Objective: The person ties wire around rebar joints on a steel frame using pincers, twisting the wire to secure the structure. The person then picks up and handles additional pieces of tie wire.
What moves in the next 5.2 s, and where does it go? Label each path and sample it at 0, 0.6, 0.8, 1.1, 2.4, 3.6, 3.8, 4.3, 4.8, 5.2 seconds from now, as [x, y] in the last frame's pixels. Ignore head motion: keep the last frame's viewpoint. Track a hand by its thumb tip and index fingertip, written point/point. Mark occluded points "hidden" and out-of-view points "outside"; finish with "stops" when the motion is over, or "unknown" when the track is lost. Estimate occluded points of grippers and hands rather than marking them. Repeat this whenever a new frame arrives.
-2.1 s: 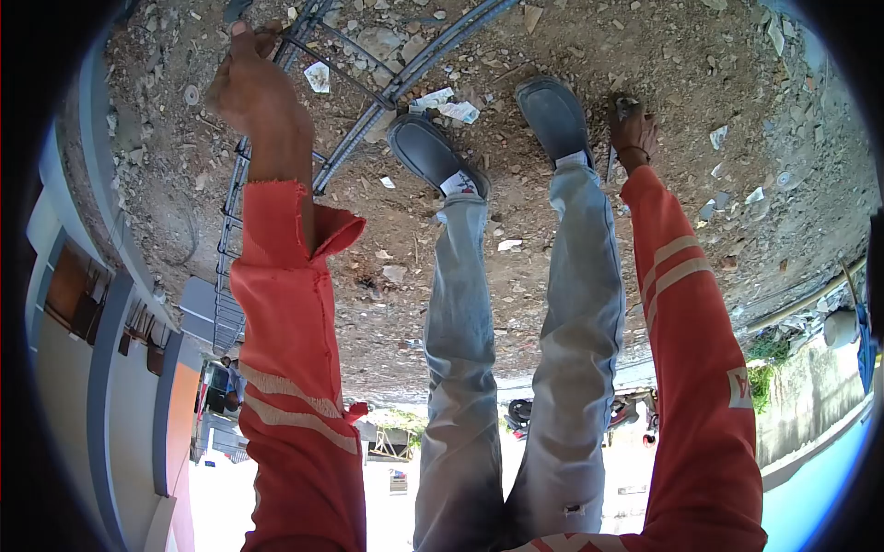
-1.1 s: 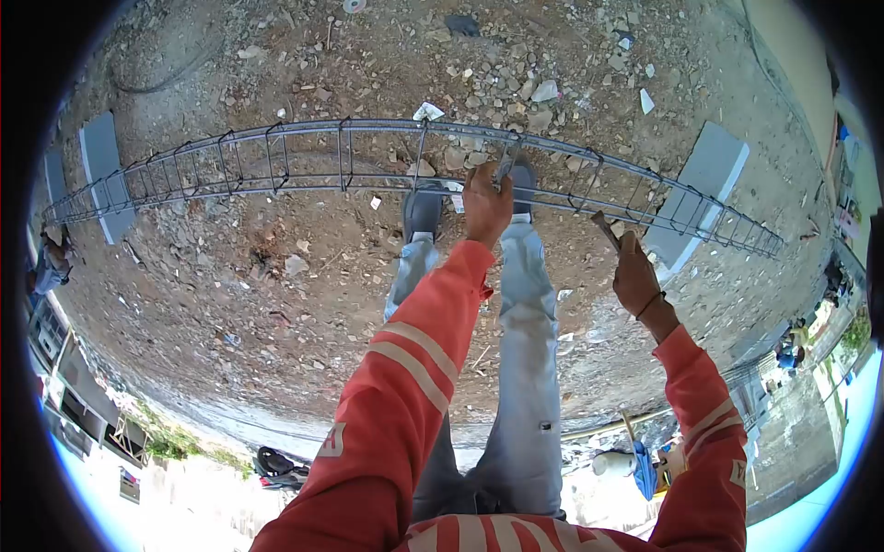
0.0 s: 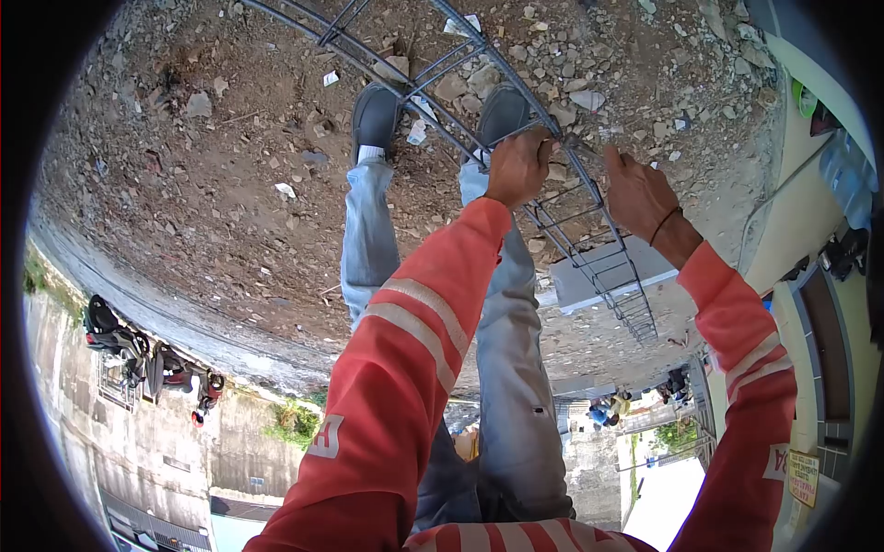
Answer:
steel pincers: [608, 157] [616, 143] [617, 141] [607, 155] [620, 157] [610, 163] [608, 164] [616, 131] [617, 147] [615, 158]
right hand: [623, 177]/[620, 152] [648, 154]/[630, 126] [649, 149]/[633, 122] [638, 183]/[637, 163] [649, 206]/[655, 193] [637, 201]/[647, 193] [646, 212]/[654, 197] [673, 141]/[672, 117] [663, 166]/[679, 159] [660, 222]/[674, 212]

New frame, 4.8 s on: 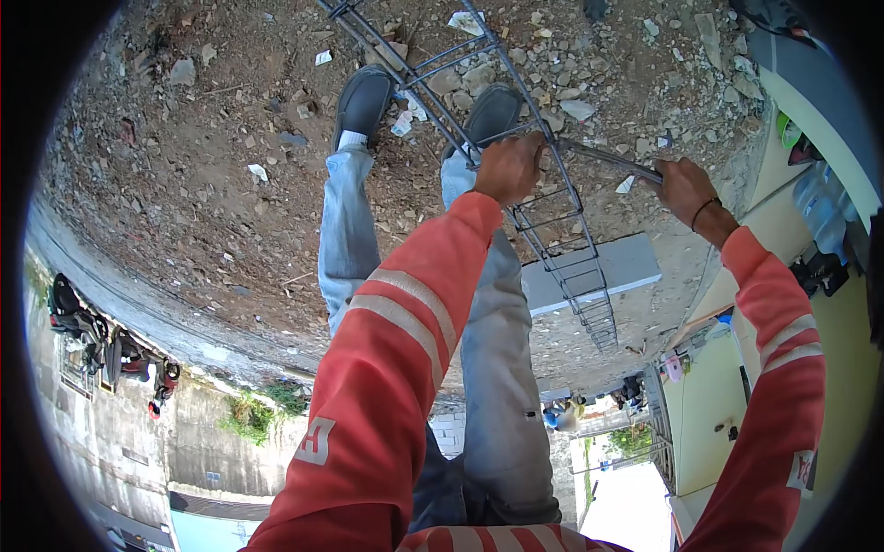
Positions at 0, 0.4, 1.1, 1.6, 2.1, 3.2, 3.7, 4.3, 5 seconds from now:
steel pincers: [610, 159] [608, 166] [606, 170] [582, 202] [470, 186] [479, 133] [468, 108] [454, 79] [454, 79]
thin tie wire: hidden hidden hidden [532, 153] [461, 172] [403, 217] [447, 351] [623, 429] [543, 319]
left hand: [540, 150]/[541, 145] [541, 149]/[541, 144] [542, 149]/[542, 146] [541, 162]/[532, 149] [478, 182]/[466, 185] [414, 224]/[409, 274] [441, 373]/[434, 360] [630, 433]/[629, 420] [554, 308]/[546, 313]
right hand: [651, 182]/[666, 177] [647, 234]/[660, 225] [635, 215]/[651, 236] [607, 247]/[589, 256] [450, 255]/[477, 264] [505, 193]/[445, 172] [688, 379]/[690, 374] [624, 436]/[610, 432] [499, 360]/[505, 352]

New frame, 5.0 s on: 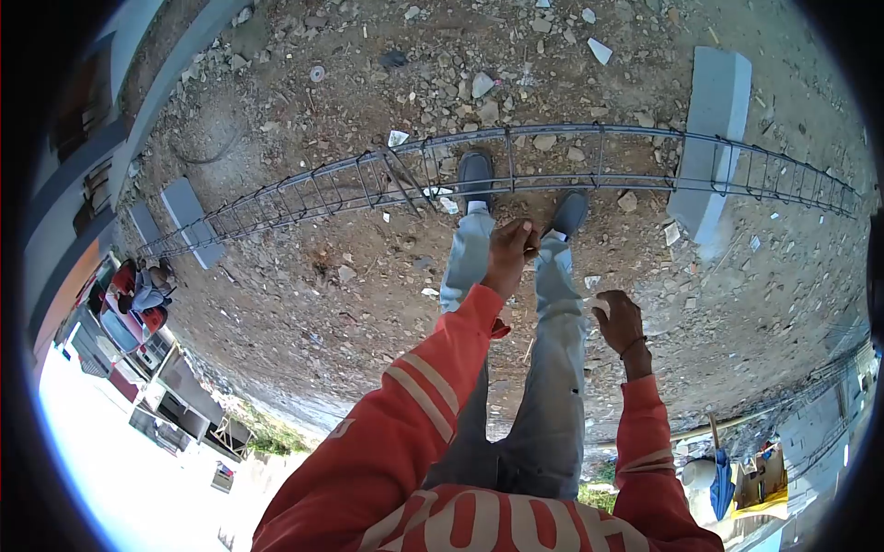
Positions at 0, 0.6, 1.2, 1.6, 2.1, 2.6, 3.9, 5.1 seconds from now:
thin tie wire: [532, 237] [489, 183] [497, 140] [499, 138] [501, 127] [508, 129] [491, 128] [522, 132]
left hand: [526, 221]/[535, 230] [497, 174]/[503, 187] [505, 127]/[499, 133] [510, 126]/[504, 128] [501, 123]/[503, 129] [504, 129]/[505, 125] [503, 143]/[494, 129] [386, 148]/[377, 153]
right hand: [598, 307]/[601, 296] [505, 202]/[502, 200] [502, 151]/[505, 149] [501, 153]/[498, 159] [516, 138]/[521, 145] [525, 136]/[530, 130] [499, 117]/[509, 120] [516, 123]/[521, 134]

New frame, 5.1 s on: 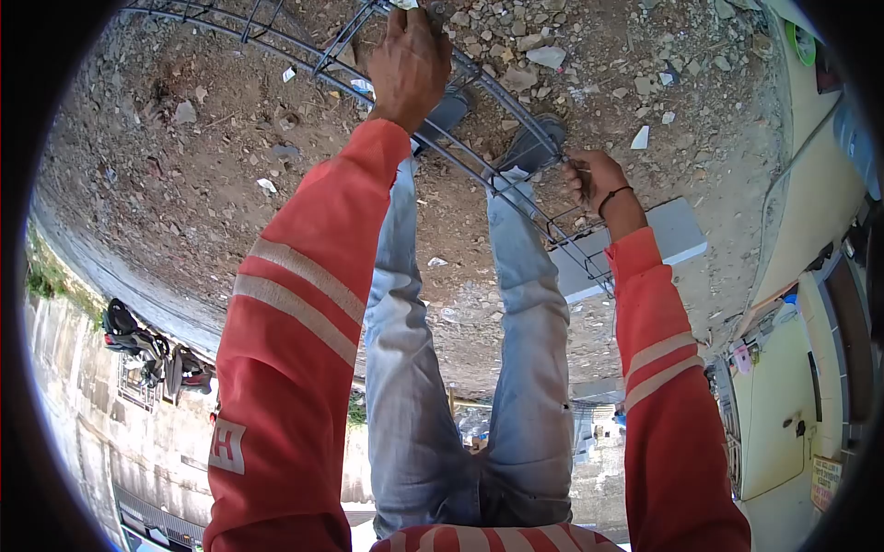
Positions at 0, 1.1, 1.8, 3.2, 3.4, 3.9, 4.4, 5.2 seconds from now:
steel pincers: hidden [630, 152] [603, 153] [616, 158] [613, 155] [605, 156] [618, 169] [619, 168]
thin tie wire: [570, 168] [625, 229] [566, 160] hidden hidden hidden hidden hidden
left hand: [446, 33]/[424, 25] [562, 167]/[547, 163] [559, 163]/[548, 165] stops
right hand: [570, 151]/[565, 166] [670, 158]/[646, 140] [640, 153]/[618, 143] [667, 174]/[644, 140] [660, 155]/[640, 124] [640, 156]/[635, 144] [655, 201]/[652, 175] [654, 211]/[678, 211]

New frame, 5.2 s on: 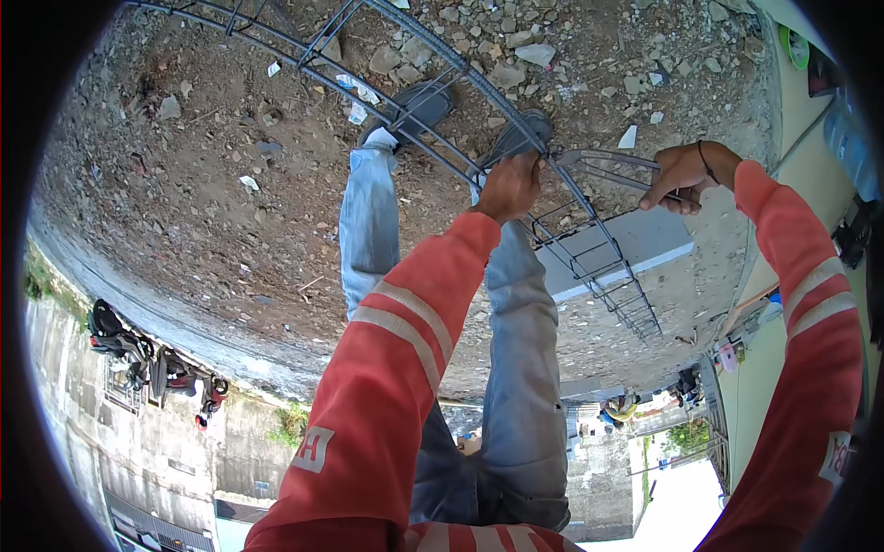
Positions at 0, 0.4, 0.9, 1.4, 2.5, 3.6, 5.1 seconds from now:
steel pincers: [608, 166] [602, 146] [613, 177] [608, 180] [535, 208] [547, 198] [547, 198]
thin tie wire: hidden hidden [537, 193] [525, 203] [427, 103] [599, 361] [630, 310]
left hand: [542, 162]/[540, 160] [539, 160]/[539, 161] [532, 181]/[539, 187] [528, 184]/[534, 182] [435, 83]/[424, 115] [623, 334]/[615, 337] [642, 296]/[638, 297]
right hand: [644, 210]/[668, 209] [648, 147]/[656, 125] [647, 228]/[647, 216] [641, 235]/[654, 227] [493, 257]/[504, 250] [594, 376]/[585, 374] [633, 313]/[620, 310]

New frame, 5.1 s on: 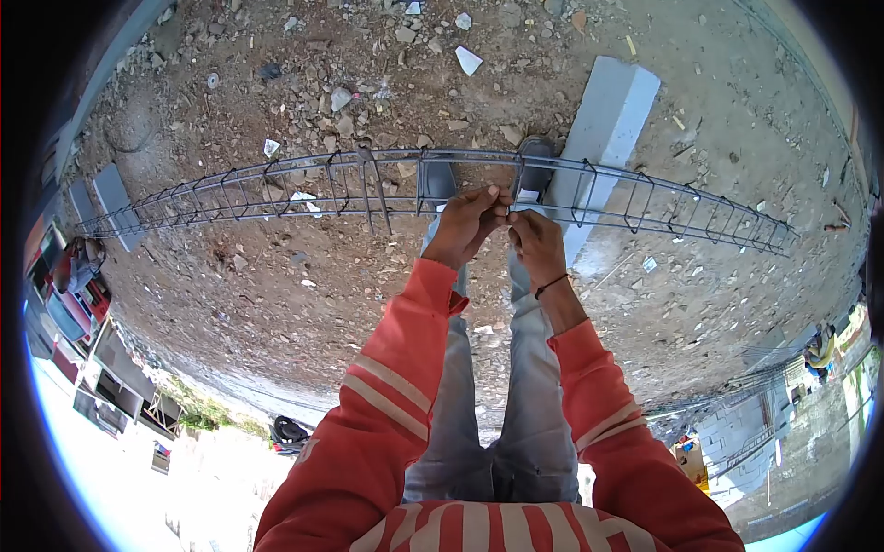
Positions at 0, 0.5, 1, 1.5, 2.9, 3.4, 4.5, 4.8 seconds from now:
thin tie wire: [507, 213] [513, 233] [503, 175] [507, 173] [523, 170] [530, 161] [527, 171] [527, 173]
left hand: [492, 185]/[506, 190] [512, 154]/[499, 158] [515, 158]/[499, 160] [522, 158]/[513, 152] [524, 157]/[520, 152] [525, 161]/[522, 158] [531, 163]/[522, 149] [522, 167]/[519, 158]
right hand: [510, 213]/[503, 220] [507, 209]/[502, 209] [501, 181]/[499, 173] [507, 172]/[506, 172] [530, 179]/[531, 188] [538, 151]/[538, 150] [527, 176]/[531, 169] [530, 185]/[532, 183]

